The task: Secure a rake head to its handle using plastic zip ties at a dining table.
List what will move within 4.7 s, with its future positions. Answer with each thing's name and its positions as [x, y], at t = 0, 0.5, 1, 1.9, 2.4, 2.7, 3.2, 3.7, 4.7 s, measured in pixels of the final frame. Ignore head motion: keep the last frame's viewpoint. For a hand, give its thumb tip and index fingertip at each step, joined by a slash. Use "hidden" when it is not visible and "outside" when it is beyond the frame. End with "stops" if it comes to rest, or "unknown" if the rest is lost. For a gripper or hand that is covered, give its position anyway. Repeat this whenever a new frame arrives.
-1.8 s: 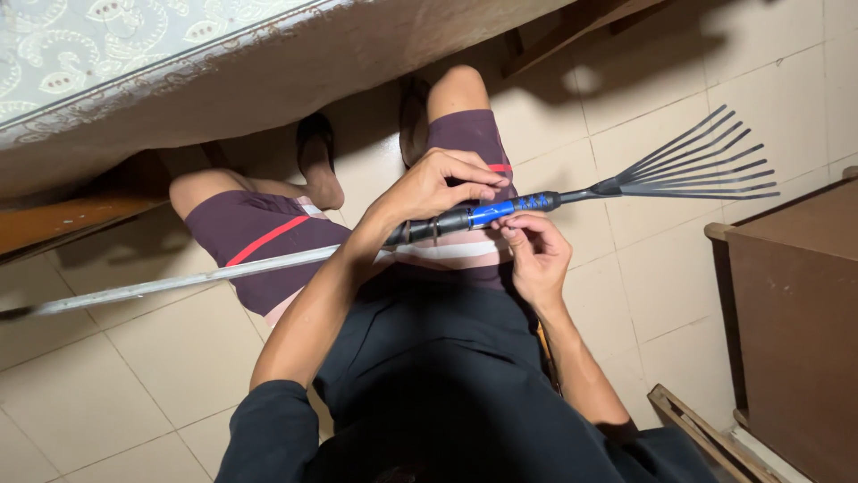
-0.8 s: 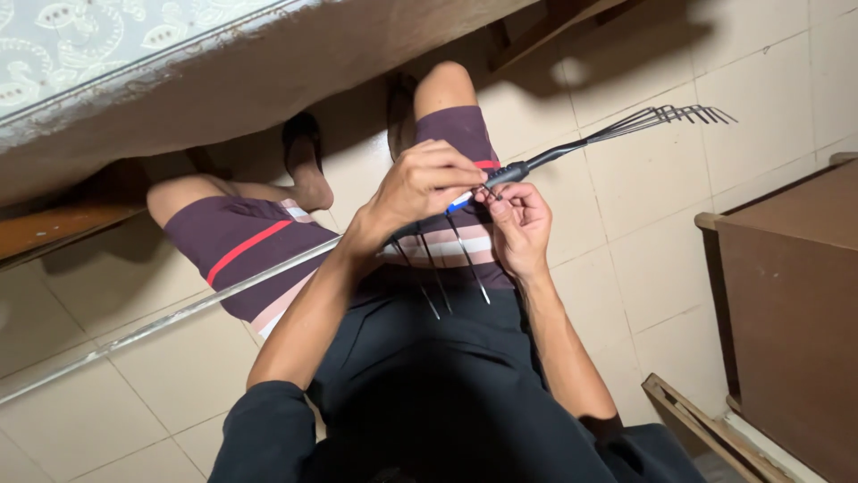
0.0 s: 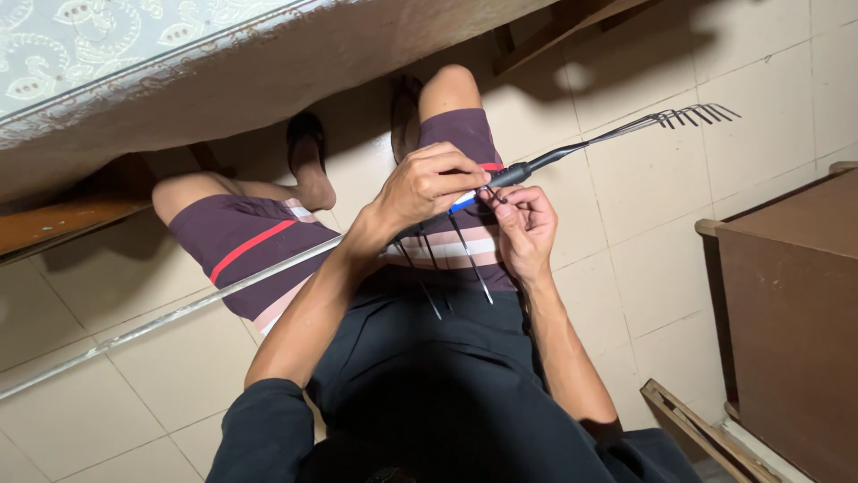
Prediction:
black and blue rake with metal pole: [450, 205] [450, 205] [451, 204] [447, 205] [434, 196] [438, 210] stops
black zip tie: [491, 195] [491, 194] [489, 192] [482, 189] [471, 195] [476, 204] [472, 199] [479, 212] [471, 215]
left hand: [475, 193]/[483, 180] [474, 191]/[482, 177] [475, 194]/[483, 180] [465, 187]/[477, 156] [427, 203]/[440, 176] [433, 207]/[450, 211] [394, 246]/[390, 228] [477, 224]/[478, 195] [462, 228]/[471, 184]
right hand: [503, 208]/[508, 203] [498, 206]/[503, 198] [496, 199]/[503, 193] [492, 196]/[494, 195] [500, 208]/[494, 207] [494, 207]/[493, 208] [486, 202]/[486, 204] [487, 209]/[488, 211] [481, 212]/[485, 214]

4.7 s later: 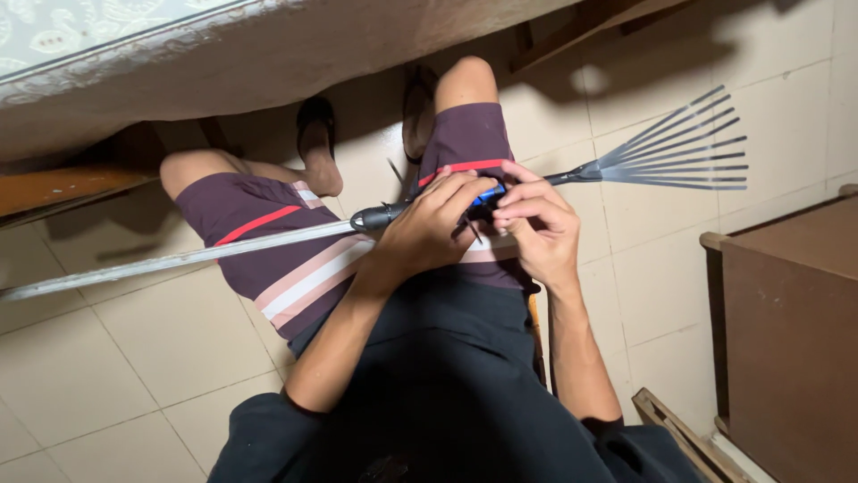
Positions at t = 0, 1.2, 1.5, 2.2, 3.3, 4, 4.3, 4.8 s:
black zip tie: [488, 213] [484, 211] [482, 213] [478, 216] [485, 218] [486, 228] [482, 231] [475, 228]
left hand: [478, 226]/[491, 183] [465, 216]/[473, 178] [474, 221]/[478, 182] [467, 210]/[469, 203] [468, 211]/[470, 203] [462, 225]/[464, 205] [467, 226]/[463, 196] [471, 212]/[469, 191]
right hand: [498, 212]/[502, 214] [493, 208]/[497, 205] [489, 213]/[496, 209] [488, 210]/[496, 220] [492, 210]/[491, 218] [489, 208]/[487, 220] [482, 214]/[481, 224] [483, 217]/[480, 229]

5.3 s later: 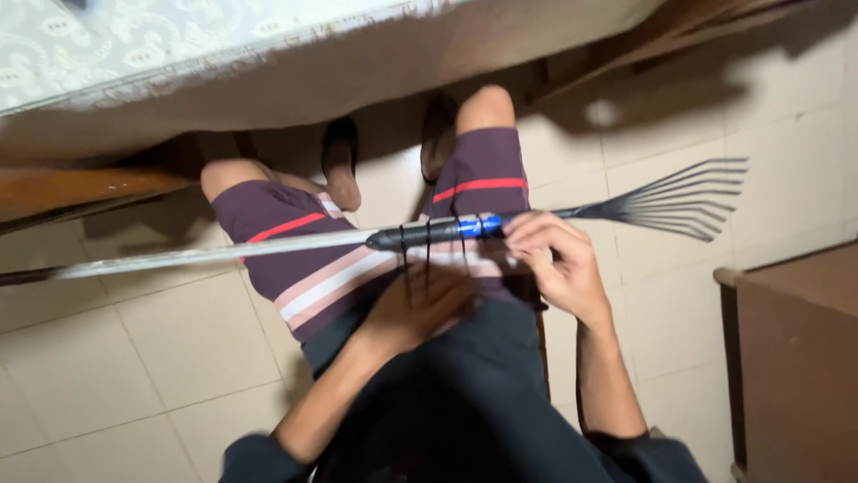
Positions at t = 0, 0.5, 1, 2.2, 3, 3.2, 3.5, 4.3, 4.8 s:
black and blue rake with metal pole: [457, 229] [485, 240] [588, 199] [623, 232] [565, 191] [537, 255] [526, 248] [511, 247] [511, 237]
black zip tie: [484, 231] [519, 249] [633, 188] [687, 205] [603, 149] [580, 225] [564, 239] [552, 254] [550, 248]
left hand: [469, 302]/[468, 273] [410, 267]/[412, 228] [457, 263]/[468, 193] [483, 304]/[480, 246] [448, 255]/[463, 239] [435, 272]/[450, 288] [444, 244]/[472, 251] [490, 257]/[496, 249] [489, 259]/[491, 263]
right hand: [524, 242]/[520, 250] [567, 280]/[593, 260] [603, 202]/[601, 161] [657, 222]/[676, 161] [608, 187]/[638, 146] [578, 279]/[627, 164] [593, 247]/[583, 213] [492, 300]/[500, 280] [505, 266]/[490, 247]

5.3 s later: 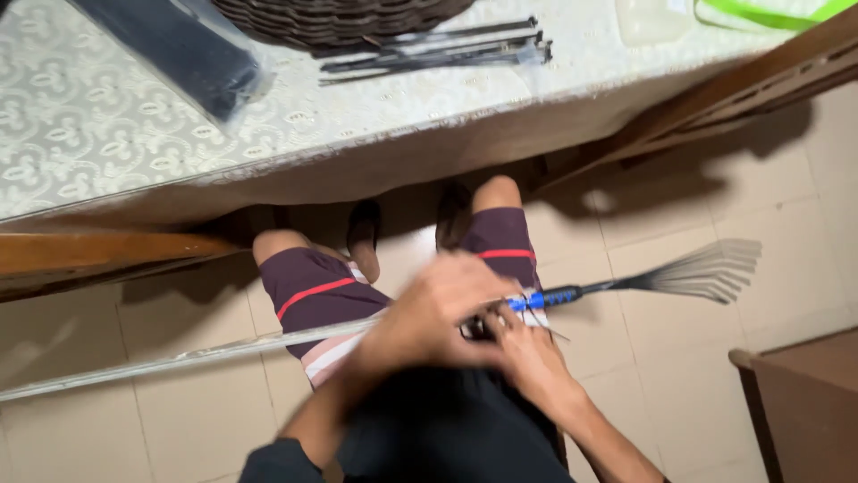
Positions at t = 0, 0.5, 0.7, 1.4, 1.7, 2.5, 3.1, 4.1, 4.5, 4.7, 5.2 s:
black and blue rake with metal pole: [503, 306] [503, 313] [508, 314] [491, 297] [504, 310] [510, 293] [513, 280] [508, 269] [509, 274] stops
black zip tie: hidden hidden hidden hidden [526, 321] [533, 282] [536, 256] [528, 262] [528, 268] stops
black zip tie: hidden [428, 46] [433, 41] [547, 229] [583, 288] [517, 391] [507, 343] [517, 332] [514, 308] [513, 299] [505, 293]
left hand: [509, 353]/[512, 293] [344, 100]/[357, 80] [333, 104]/[343, 78] [478, 290]/[474, 257] [449, 339]/[462, 310] [464, 302]/[458, 291] [455, 296]/[459, 268] [483, 300]/[483, 277] [472, 308]/[489, 272] [480, 300]/[496, 270] [496, 287]/[500, 275]
right hand: [508, 351]/[484, 305] [502, 336]/[491, 306] [509, 322]/[505, 292] [522, 291]/[511, 267] [586, 300]/[580, 296] [498, 362]/[489, 356] [504, 326]/[498, 313] [525, 332]/[512, 319] [527, 312]/[516, 297] [524, 304]/[518, 290] [512, 300]/[516, 290]

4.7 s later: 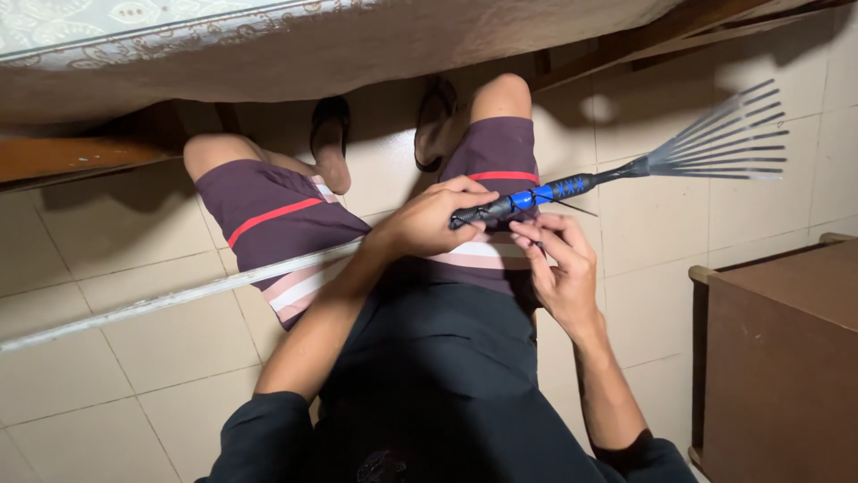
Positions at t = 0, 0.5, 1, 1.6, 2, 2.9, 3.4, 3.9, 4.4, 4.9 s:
black zip tie: [539, 199] [538, 202] [537, 201] [531, 201] [530, 199] [524, 194] [545, 214] stops
black zip tie: [513, 233] [505, 226] [508, 226] [538, 228] [540, 231] [520, 241] [505, 242] [502, 234] stops
left hand: [473, 231]/[495, 197] [496, 219]/[502, 205] [497, 225]/[499, 209] [485, 214]/[488, 168] [427, 181]/[473, 173] [453, 164]/[451, 166] [488, 207]/[504, 194] [488, 212]/[512, 203] stops
right hand: [525, 240]/[521, 223] [511, 234]/[517, 223] [515, 233]/[521, 225] [532, 239]/[540, 239] [540, 239]/[545, 240] [529, 242]/[534, 244] [516, 241]/[520, 238] [511, 238]/[520, 233] [508, 232]/[515, 225] [504, 239]/[511, 227]

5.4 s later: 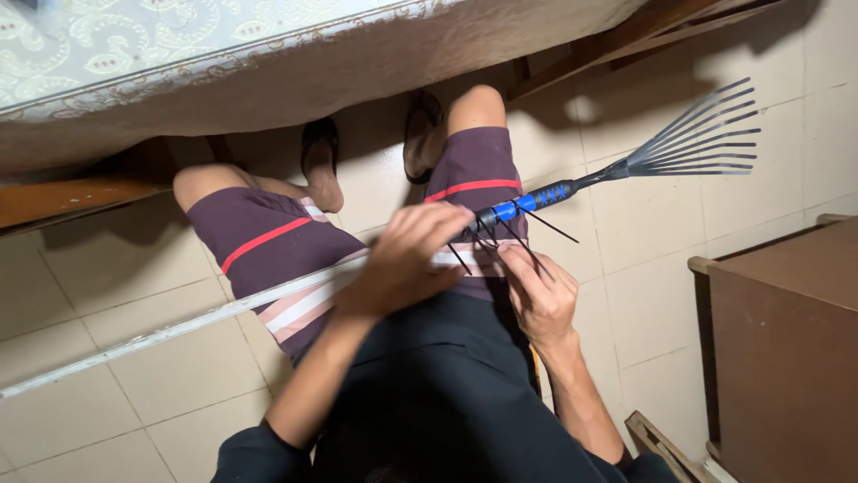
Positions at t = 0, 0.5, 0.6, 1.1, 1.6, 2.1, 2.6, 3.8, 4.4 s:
black and blue rake with metal pole: [492, 215] [501, 226] [499, 229] [506, 238] [503, 236] [500, 228] stops
black zip tie: [530, 213] [533, 223] [533, 227] [537, 237] [533, 235] [525, 227] [531, 233] [526, 238] hidden
black zip tie: [491, 244] [494, 251] [494, 253] [493, 266] [499, 252] [493, 251] [493, 259] [493, 256] [490, 248]
left hand: [458, 276]/[468, 214] [492, 257]/[500, 239] [494, 259]/[498, 242] [490, 266]/[504, 248] [480, 264]/[491, 214] [486, 252]/[491, 207] [486, 265]/[498, 246] [478, 243]/[479, 237] [485, 241]/[478, 241]
right hand: [507, 263]/[505, 250] [507, 265]/[503, 255] [506, 268]/[504, 257] [516, 274]/[506, 261] [522, 272]/[510, 253] [512, 274]/[501, 258] [509, 273]/[501, 261] [521, 280]/[514, 273] [511, 272]/[502, 268]

